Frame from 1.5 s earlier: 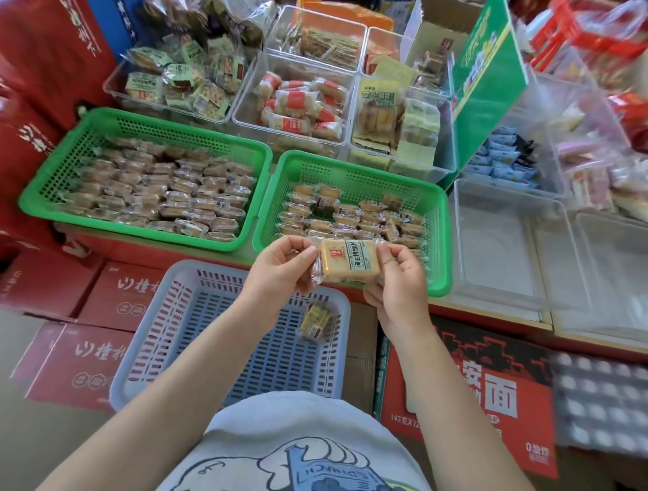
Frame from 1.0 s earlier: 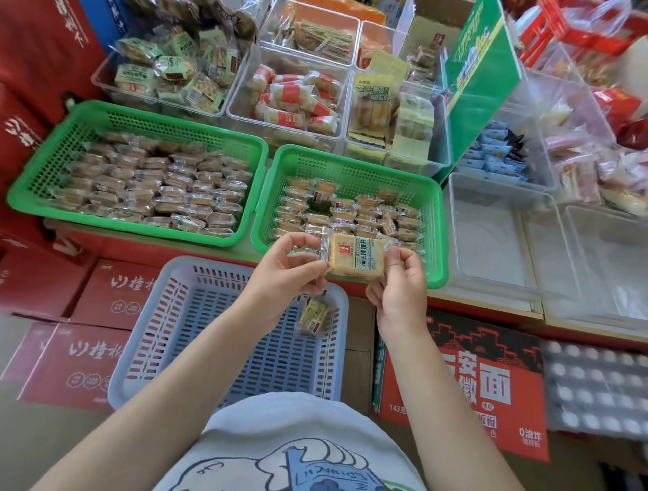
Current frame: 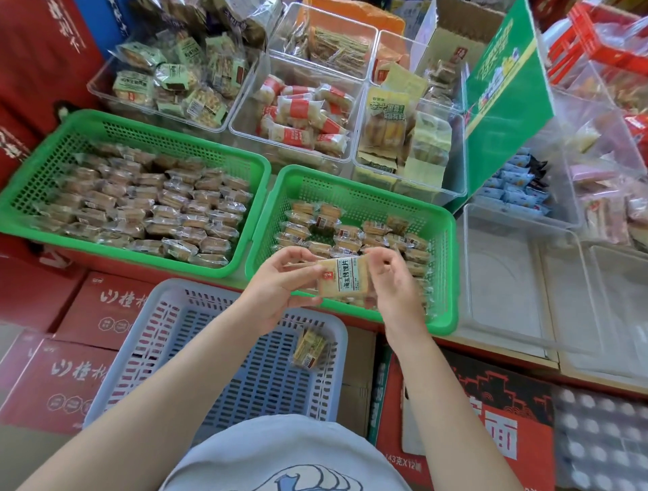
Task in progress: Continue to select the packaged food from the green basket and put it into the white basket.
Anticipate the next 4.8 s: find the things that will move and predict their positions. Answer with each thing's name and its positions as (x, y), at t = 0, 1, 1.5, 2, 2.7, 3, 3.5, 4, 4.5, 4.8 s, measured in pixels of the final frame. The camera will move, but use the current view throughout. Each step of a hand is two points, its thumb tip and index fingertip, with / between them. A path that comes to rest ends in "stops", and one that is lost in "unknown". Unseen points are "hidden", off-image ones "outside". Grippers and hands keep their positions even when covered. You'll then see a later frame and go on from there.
clear-wrapped toast cracker packet: (342, 276) (318, 233) stops
clear-wrapped toast cracker packet: (325, 221) (325, 221) (325, 221) (325, 216) (335, 243) (340, 266) (349, 288) (360, 291) (347, 285) (344, 261)
left hand: (324, 268)/(315, 263) (311, 239)/(306, 216) (319, 247)/(320, 225) (318, 248)/(319, 227) (319, 228)/(324, 223) (310, 253)/(321, 244) (310, 285)/(317, 290) (319, 287)/(321, 283) (319, 270)/(321, 270) (316, 246)/(322, 247)
right hand: (371, 250)/(360, 257) (329, 239)/(324, 233) (332, 224)/(333, 214) (329, 222)/(331, 208) (355, 234)/(352, 242) (371, 243)/(369, 259) (386, 264)/(384, 276) (397, 262)/(382, 274) (374, 260)/(366, 264) (367, 250)/(364, 254)

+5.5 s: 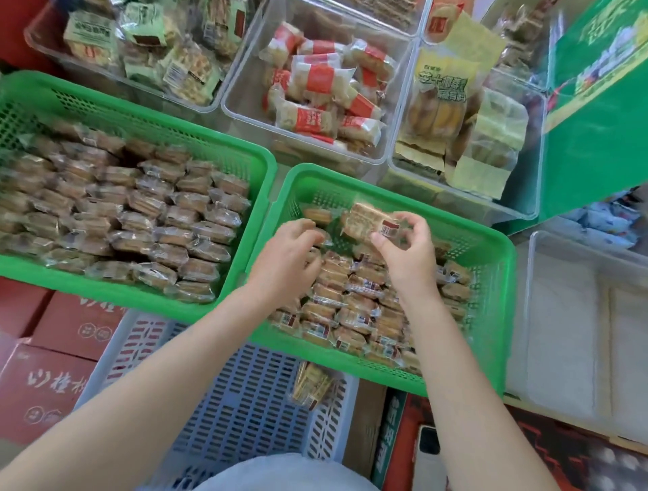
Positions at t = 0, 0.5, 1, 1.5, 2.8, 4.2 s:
clear-wrapped toast cracker packet: (371, 224) (339, 242) (345, 246) (345, 246) hidden hidden
clear-wrapped toast cracker packet: (351, 221) (351, 221) (351, 221) (356, 219) (367, 423) (319, 385)
left hand: (320, 254)/(322, 234) (327, 263)/(322, 229) (341, 262)/(340, 232) (340, 266)/(337, 236) (306, 408)/(319, 416) (295, 405)/(300, 355)
right hand: (374, 232)/(393, 215) (353, 247)/(340, 226) (357, 229)/(358, 224) (362, 225)/(367, 213) (438, 422)/(421, 439) (401, 383)/(366, 349)

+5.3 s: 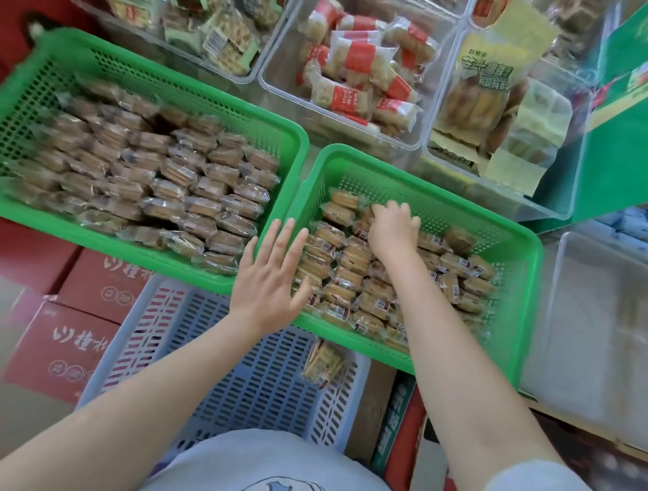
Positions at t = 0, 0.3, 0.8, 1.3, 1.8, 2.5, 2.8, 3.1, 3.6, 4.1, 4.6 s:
clear-wrapped toast cracker packet: (306, 297) (306, 297) (306, 297) (307, 303) (317, 337) (334, 435) (294, 444) (298, 434) (311, 389) (320, 355) (312, 322)
left hand: (306, 277)/(299, 229) (312, 277)/(298, 226) (283, 333)/(270, 283) (270, 340)/(266, 289) (279, 367)/(287, 316) (286, 417)/(300, 398) (250, 405)/(250, 417) (243, 409)/(251, 412) (257, 415)/(276, 388) (290, 395)/(282, 390) (282, 344)/(277, 342)
right hand: (380, 220)/(377, 210) (369, 222)/(379, 196) (312, 302)/(326, 305) (317, 301)/(316, 306) (360, 346)/(330, 341) (383, 438)/(375, 452) (344, 443)/(350, 465) (341, 420)/(335, 418) (363, 375)/(349, 374) (367, 330)/(355, 334) (330, 309)/(327, 301)

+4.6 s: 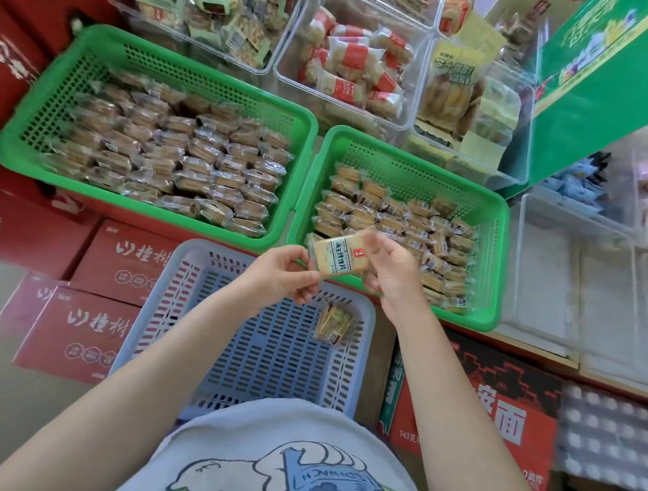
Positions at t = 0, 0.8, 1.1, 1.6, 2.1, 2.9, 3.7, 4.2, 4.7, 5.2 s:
clear-wrapped toast cracker packet: (342, 254) (348, 236) (329, 248) (320, 251) stops
clear-wrapped toast cracker packet: (323, 237) (323, 237) (323, 237) (323, 237) (318, 236) (363, 209) (359, 289) (347, 310) (317, 285) (304, 328)
left hand: (317, 276)/(313, 275) (331, 263)/(323, 227) (332, 263)/(323, 229) (332, 260)/(322, 229) (326, 256)/(312, 251) (317, 249)/(319, 224) (334, 308)/(336, 291) (315, 321)/(316, 322) (300, 306)/(300, 308) (310, 324)/(310, 321)
right hand: (362, 233)/(352, 238) (356, 245)/(360, 229) (329, 254)/(327, 233) (336, 234)/(338, 228) (332, 237)/(327, 226) (371, 215)/(373, 219) (406, 286)/(401, 301) (391, 305)/(380, 324) (381, 304)/(380, 296) (317, 332)/(320, 323)

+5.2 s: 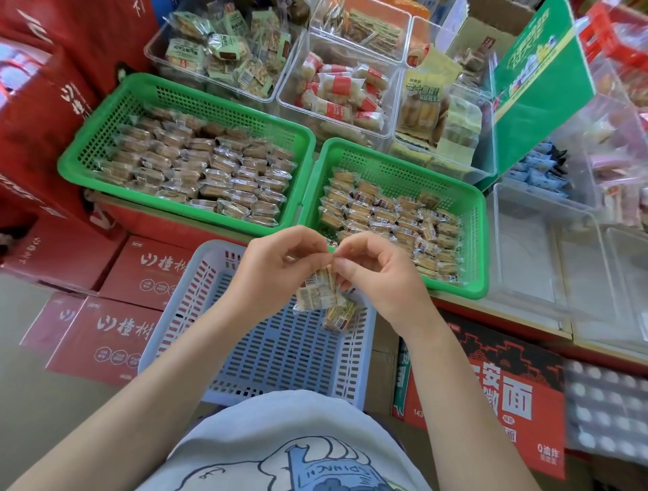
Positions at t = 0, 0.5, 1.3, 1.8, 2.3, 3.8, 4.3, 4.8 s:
clear-wrapped toast cracker packet: (319, 286) (328, 286) (345, 246) (346, 239) (345, 224) (331, 229) (325, 229) (325, 229)
left hand: (327, 257)/(327, 253) (327, 248)/(330, 256) (314, 232)/(320, 239) (322, 219)/(329, 220) (304, 216)/(303, 219) (328, 230)/(322, 216) (330, 229)/(319, 229) (330, 229)/(320, 232)
right hand: (333, 262)/(335, 255) (352, 242)/(347, 247) (348, 251)/(351, 237) (372, 223)/(357, 221) (382, 215)/(371, 224) (340, 214)/(338, 213) (335, 220)/(337, 209) (339, 213)/(337, 212)

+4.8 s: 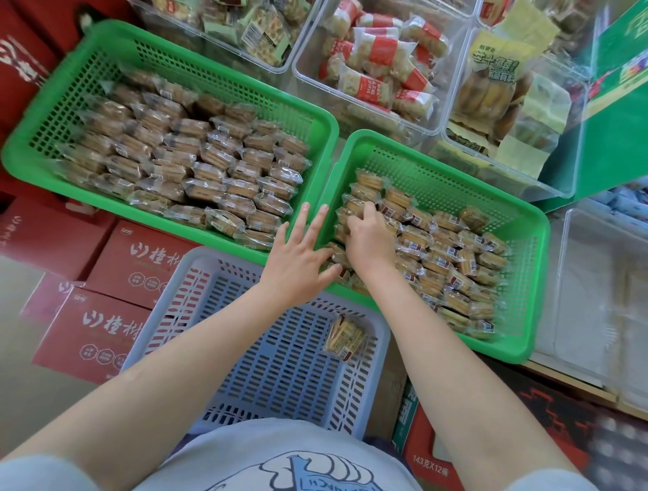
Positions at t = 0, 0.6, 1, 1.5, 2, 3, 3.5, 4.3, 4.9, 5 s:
clear-wrapped toast cracker packet: (343, 233) (379, 209) (381, 288) (378, 366) (372, 405) (381, 346) (385, 265) (351, 229) (346, 237) (346, 237)
left hand: (342, 262)/(330, 255) (341, 263)/(331, 258) (356, 275)/(359, 267) (329, 353)/(341, 353) (310, 377)/(331, 378) (339, 367)/(340, 352) (340, 269)/(327, 261) (338, 256)/(330, 253) (341, 248)/(336, 220) (343, 247)/(335, 221)
right hand: (357, 234)/(355, 233) (403, 208)/(400, 214) (417, 274)/(400, 284) (436, 339)/(419, 353) (436, 380)/(419, 396) (432, 324)/(416, 321) (397, 269)/(406, 259) (368, 243)/(358, 229) (363, 234)/(359, 231) (366, 225)/(360, 215)

